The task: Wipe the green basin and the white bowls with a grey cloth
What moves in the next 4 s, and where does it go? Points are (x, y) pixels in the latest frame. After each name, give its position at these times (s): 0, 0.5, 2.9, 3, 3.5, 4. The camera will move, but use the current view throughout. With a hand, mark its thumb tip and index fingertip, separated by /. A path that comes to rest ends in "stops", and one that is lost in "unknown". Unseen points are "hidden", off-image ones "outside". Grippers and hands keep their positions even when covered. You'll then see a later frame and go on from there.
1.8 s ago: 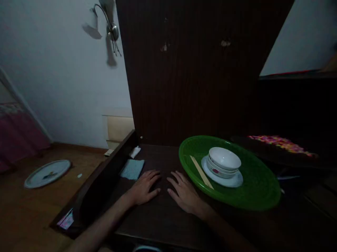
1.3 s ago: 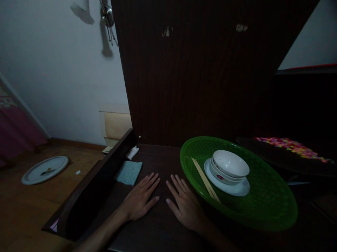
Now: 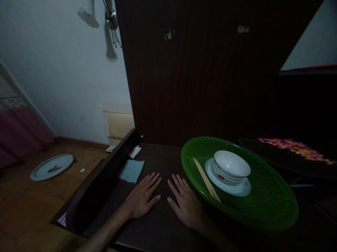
right hand: (169, 199)/(167, 181) (169, 198)/(167, 181) (178, 201)/(173, 194) (174, 198)/(171, 185) (170, 198)/(168, 180) (166, 195)/(164, 178)

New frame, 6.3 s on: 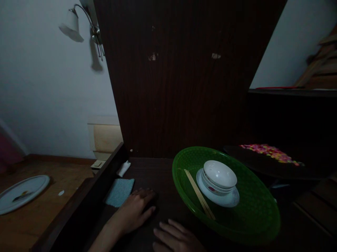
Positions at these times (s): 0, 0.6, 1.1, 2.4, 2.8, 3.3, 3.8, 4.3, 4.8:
green plastic basin: (224, 194) (224, 194) (223, 193) (173, 192) stops
stack of white bowls with plate: (219, 182) (219, 182) (217, 182) (174, 180) stops
bunch of wooden chopsticks: (200, 195) (200, 195) (199, 195) (157, 197) stops
left hand: (152, 208)/(157, 194) (186, 183)/(185, 166) (180, 185)/(183, 175) (138, 189)/(142, 171) (144, 188)/(148, 169) (138, 191)/(147, 174) (133, 188)/(142, 180) (135, 187)/(143, 173) (135, 186)/(137, 171)
right hand: (160, 251)/(154, 243) (247, 180)/(250, 166) (251, 181)/(252, 174) (195, 186)/(193, 172) (197, 186)/(190, 169) (203, 189)/(194, 177) (205, 188)/(199, 184) (205, 185)/(197, 171) (208, 182)/(204, 166)

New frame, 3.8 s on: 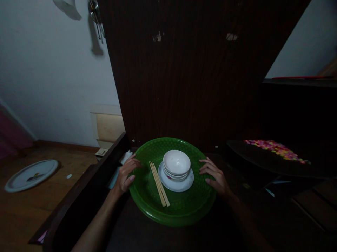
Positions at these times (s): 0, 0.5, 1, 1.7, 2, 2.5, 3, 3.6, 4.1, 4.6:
green plastic basin: (172, 182) (172, 182) (172, 182) (172, 182) (172, 182) (172, 181) (170, 180) (166, 181) stops
left hand: (134, 176)/(143, 169) (136, 175)/(144, 163) (136, 174)/(138, 160) (136, 173)/(139, 162) (136, 164)/(137, 155) (151, 150)/(152, 145) (146, 162)/(149, 157) (150, 154)/(151, 155) (162, 157)/(159, 155) (168, 163)/(166, 163)
right hand: (204, 179)/(199, 176) (205, 177)/(198, 163) (208, 174)/(205, 159) (207, 173)/(205, 159) (206, 168)/(204, 156) (197, 159)/(194, 153) (194, 164)/(192, 154) (189, 155)/(185, 151) (176, 151)/(181, 156) (176, 164)/(175, 167)

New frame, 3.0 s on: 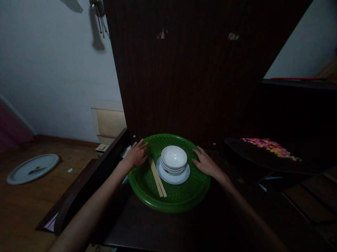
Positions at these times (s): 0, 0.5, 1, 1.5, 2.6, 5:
stack of white bowls with plate: (174, 164) (174, 164) (174, 164) (171, 164) (181, 147) hidden
left hand: (146, 156)/(150, 152) (150, 149)/(152, 150) (162, 152)/(159, 150) (167, 158)/(166, 158) (174, 141)/(171, 142) unknown
right hand: (192, 159)/(190, 150) (188, 150)/(184, 147) (175, 147)/(180, 152) (175, 159)/(174, 162) (185, 143)/(184, 146) unknown

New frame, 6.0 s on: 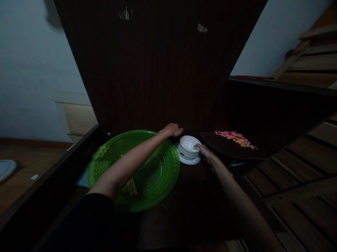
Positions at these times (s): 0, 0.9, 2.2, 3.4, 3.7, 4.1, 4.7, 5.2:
bunch of wooden chopsticks: (131, 185) (131, 185) (129, 176) (167, 147) (186, 155) (181, 170) hidden hidden
left hand: (183, 132)/(180, 129) (98, 174)/(108, 163) (95, 178)/(102, 173) stops
right hand: (193, 146)/(194, 147) (164, 162)/(163, 156) (125, 181)/(129, 178) (173, 146)/(171, 147) (191, 165)/(188, 164) (185, 173)/(181, 172) (176, 168)/(173, 166) (175, 165)/(172, 167)

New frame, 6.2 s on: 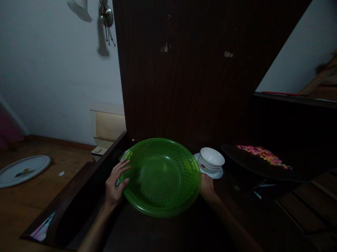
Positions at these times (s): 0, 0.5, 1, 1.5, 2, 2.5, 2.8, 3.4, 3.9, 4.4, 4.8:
green plastic basin: (161, 177) (161, 177) (161, 177) (161, 177) (161, 177) (162, 177) (161, 177) (158, 171) (157, 164) stops
grey cloth: (118, 182) (118, 182) (114, 176) (106, 162) (167, 168) (182, 169) (187, 163) (182, 155) (168, 145) (149, 150) (149, 149)
left hand: (129, 177)/(131, 169) (118, 179)/(118, 170) (122, 187)/(125, 179) (115, 161)/(115, 160) (173, 177)/(172, 170) (138, 148)/(134, 147) (134, 157)/(137, 154) (130, 151)/(129, 144) (129, 150)/(127, 145) (128, 151)/(127, 145) (128, 153)/(127, 145)
right hand: (195, 178)/(194, 180) (205, 173)/(199, 166) (192, 181)/(185, 173) (189, 171)/(183, 166) (170, 159)/(166, 158) (183, 161)/(181, 162) (188, 157)/(186, 159) (185, 153)/(184, 156) (173, 141)/(171, 147) (150, 162)/(147, 152) (149, 163)/(150, 151)

